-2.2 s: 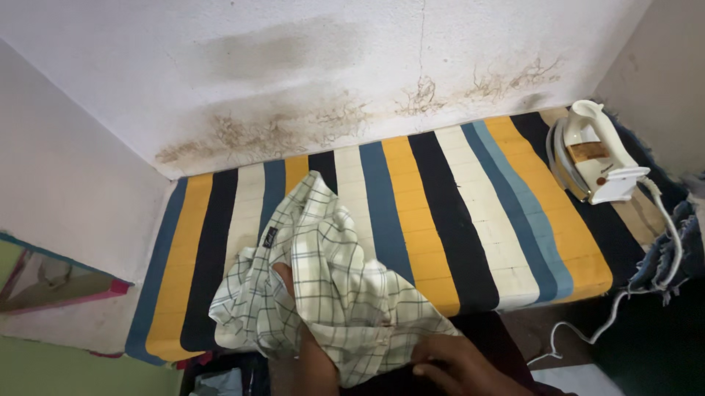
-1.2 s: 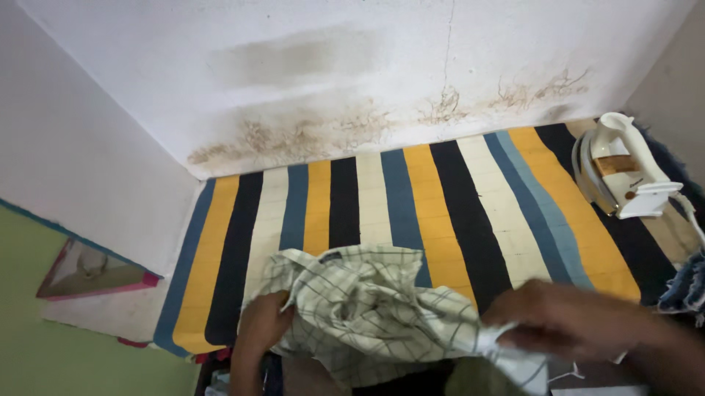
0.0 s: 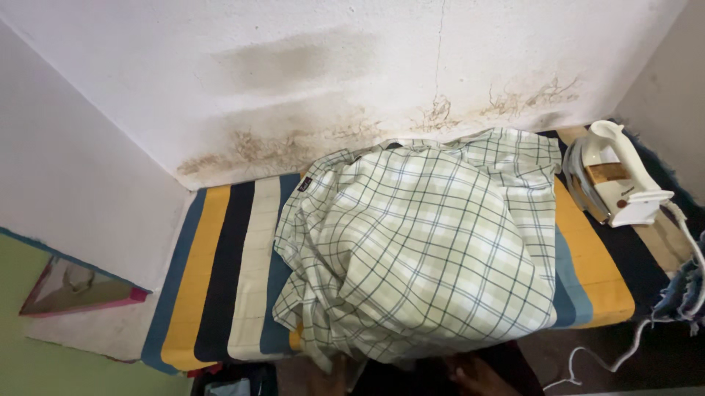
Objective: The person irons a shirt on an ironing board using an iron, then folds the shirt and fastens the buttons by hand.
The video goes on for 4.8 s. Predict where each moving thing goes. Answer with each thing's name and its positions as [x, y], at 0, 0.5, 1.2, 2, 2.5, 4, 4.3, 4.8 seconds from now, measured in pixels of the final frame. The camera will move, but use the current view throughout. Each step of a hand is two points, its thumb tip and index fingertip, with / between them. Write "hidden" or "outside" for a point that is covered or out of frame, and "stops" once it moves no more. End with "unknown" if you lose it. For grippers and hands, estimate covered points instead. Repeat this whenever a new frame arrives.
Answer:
green and white plaid shirt: [424, 244] [422, 248] [426, 242] [412, 109] [407, 186] [390, 169] [391, 165] [387, 181]
left hand: [351, 341]/[332, 336] [298, 292]/[303, 274] [327, 286]/[322, 259] [205, 152]/[205, 136] [343, 262]/[333, 214] [334, 199]/[328, 171] [331, 190]/[322, 168] [314, 215]/[314, 207]
right hand: [455, 364]/[448, 344] [416, 389]/[425, 350] [402, 377]/[409, 335] [704, 15]/[699, 1] [578, 234]/[567, 217] [457, 157]/[452, 145] [472, 152]/[467, 144] [518, 230]/[511, 220]

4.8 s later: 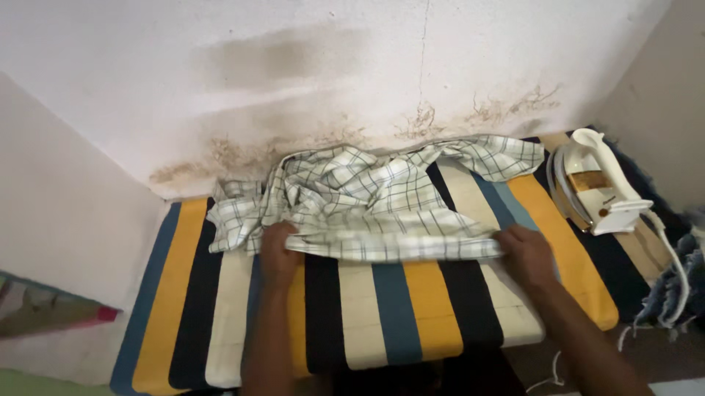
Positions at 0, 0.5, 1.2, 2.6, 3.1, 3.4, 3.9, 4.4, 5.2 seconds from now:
green and white plaid shirt: [369, 200] [385, 245] [389, 234] [384, 233] [379, 230] [382, 230] [386, 223] [380, 221] [385, 228]
left hand: [294, 237]/[294, 229] [293, 299]/[301, 281] [253, 245]/[244, 241] [333, 223]/[330, 208] [330, 227]/[324, 212] [332, 229]/[324, 209] [330, 225]/[319, 211] [327, 221]/[316, 214] [294, 311]/[299, 297]
right hand: [502, 249]/[494, 239] [564, 303]/[560, 280] [491, 228]/[499, 223] [506, 333]/[492, 322] [509, 295]/[526, 268] [554, 288]/[552, 262] [475, 194]/[486, 198] [472, 197]/[486, 177] [523, 286]/[502, 264]

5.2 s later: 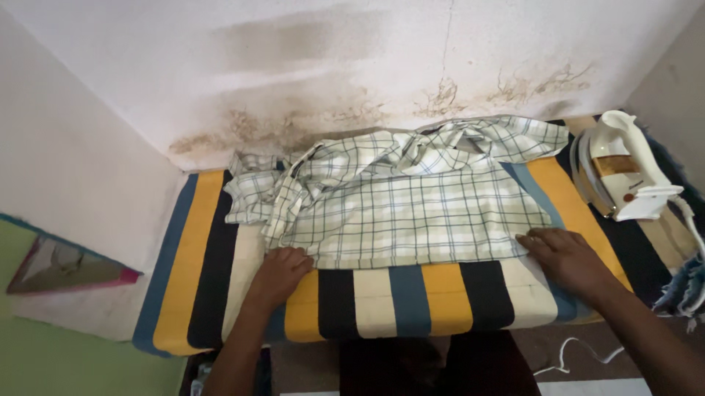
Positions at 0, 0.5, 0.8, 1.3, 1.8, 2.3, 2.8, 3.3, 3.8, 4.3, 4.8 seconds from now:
left hand: [306, 274]/[310, 261] [308, 263]/[308, 254] [296, 272]/[305, 264] [292, 272]/[298, 269] [356, 250]/[364, 244] [386, 219]/[382, 216] stops
right hand: [535, 262]/[515, 239] [548, 260]/[532, 241] [559, 276]/[535, 251] [578, 294]/[548, 268] [530, 238]/[546, 246] [517, 187]/[516, 190] [538, 186]/[543, 174] [495, 184]/[506, 188] [511, 166]/[522, 149] [505, 194]/[515, 198] [516, 215]/[541, 197]

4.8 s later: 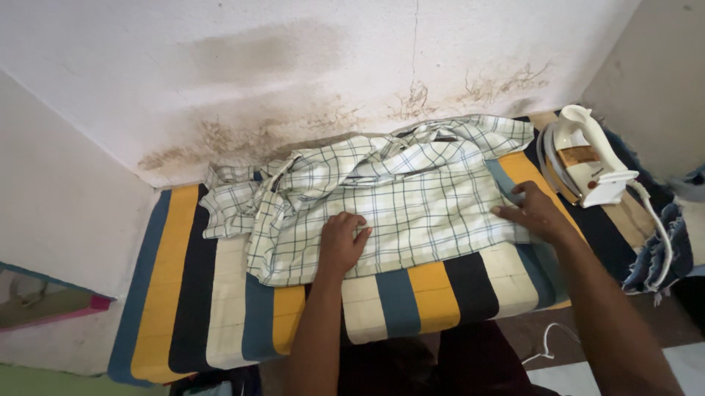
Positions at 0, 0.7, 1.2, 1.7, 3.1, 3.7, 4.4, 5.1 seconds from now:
white electric iron: [583, 160] [583, 160] [583, 160] [583, 160] [583, 160] [566, 160] [554, 185] [473, 226]
left hand: [369, 228]/[364, 222] [365, 283]/[363, 271] [368, 282]/[365, 279] [357, 279]/[343, 275] [320, 225]/[295, 211] [332, 235]/[310, 213] [324, 229]/[292, 218] [321, 231]/[294, 220]
right hand: [495, 212]/[516, 193] [489, 258]/[480, 246] [490, 268]/[487, 260] [498, 277]/[511, 264] [511, 195]/[519, 193] [559, 137]/[584, 133] [554, 174]/[572, 173] [455, 212]/[482, 212]

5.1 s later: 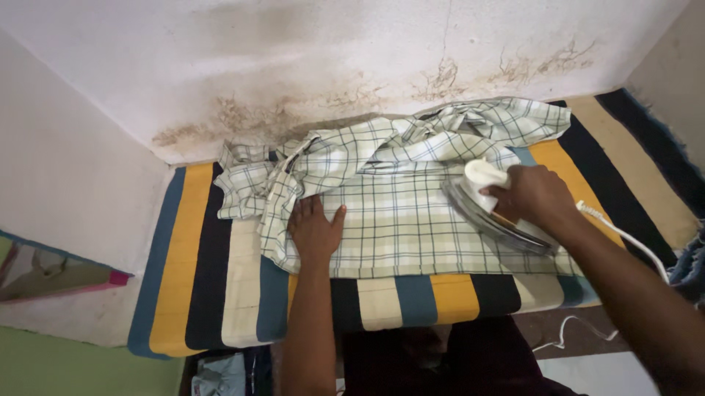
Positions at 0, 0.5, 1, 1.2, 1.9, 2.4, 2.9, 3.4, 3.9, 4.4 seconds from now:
white electric iron: [501, 211] [483, 202] [460, 191] [448, 198] [414, 201] [398, 210] [377, 199] [360, 205] [358, 217] [337, 222]
left hand: [342, 208]/[315, 196] [361, 216]/[342, 192] [355, 211]/[329, 189] [353, 211]/[328, 190] [343, 211]/[324, 192] [332, 214]/[322, 193] [319, 207]/[311, 192] [303, 200]/[305, 191] [282, 226]/[255, 218] [268, 225]/[259, 227]
right hand: [483, 196]/[511, 197] [461, 199]/[486, 193] [435, 191]/[460, 174] [428, 199]/[449, 181] [395, 199]/[416, 184] [381, 209]/[401, 193] [358, 189]/[382, 181] [341, 191]/[364, 179] [337, 211]/[345, 187] [319, 223]/[335, 200]

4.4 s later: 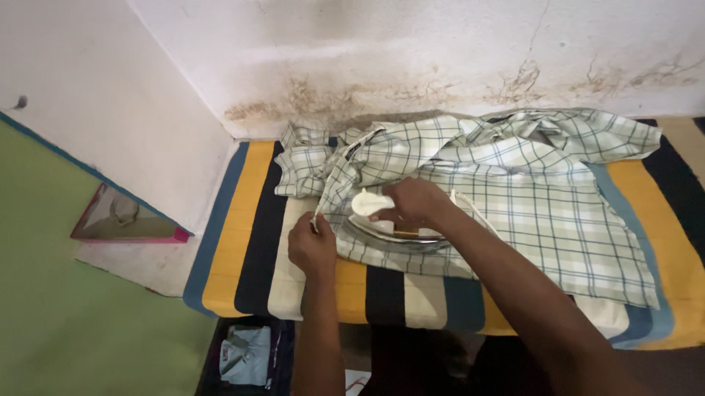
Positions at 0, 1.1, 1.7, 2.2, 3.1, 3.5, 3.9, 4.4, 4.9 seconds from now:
white electric iron: [394, 222] [381, 228] [425, 234] [476, 241] [575, 254] [625, 266] [648, 290] [659, 281] [648, 258]
right hand: [370, 219]/[388, 198] [358, 224]/[380, 209] [401, 230]/[422, 216] [451, 235]/[472, 219] [550, 246]/[565, 222] [599, 254]/[615, 234] [627, 288]/[639, 274] [643, 264]/[666, 253] [633, 235]/[659, 229]

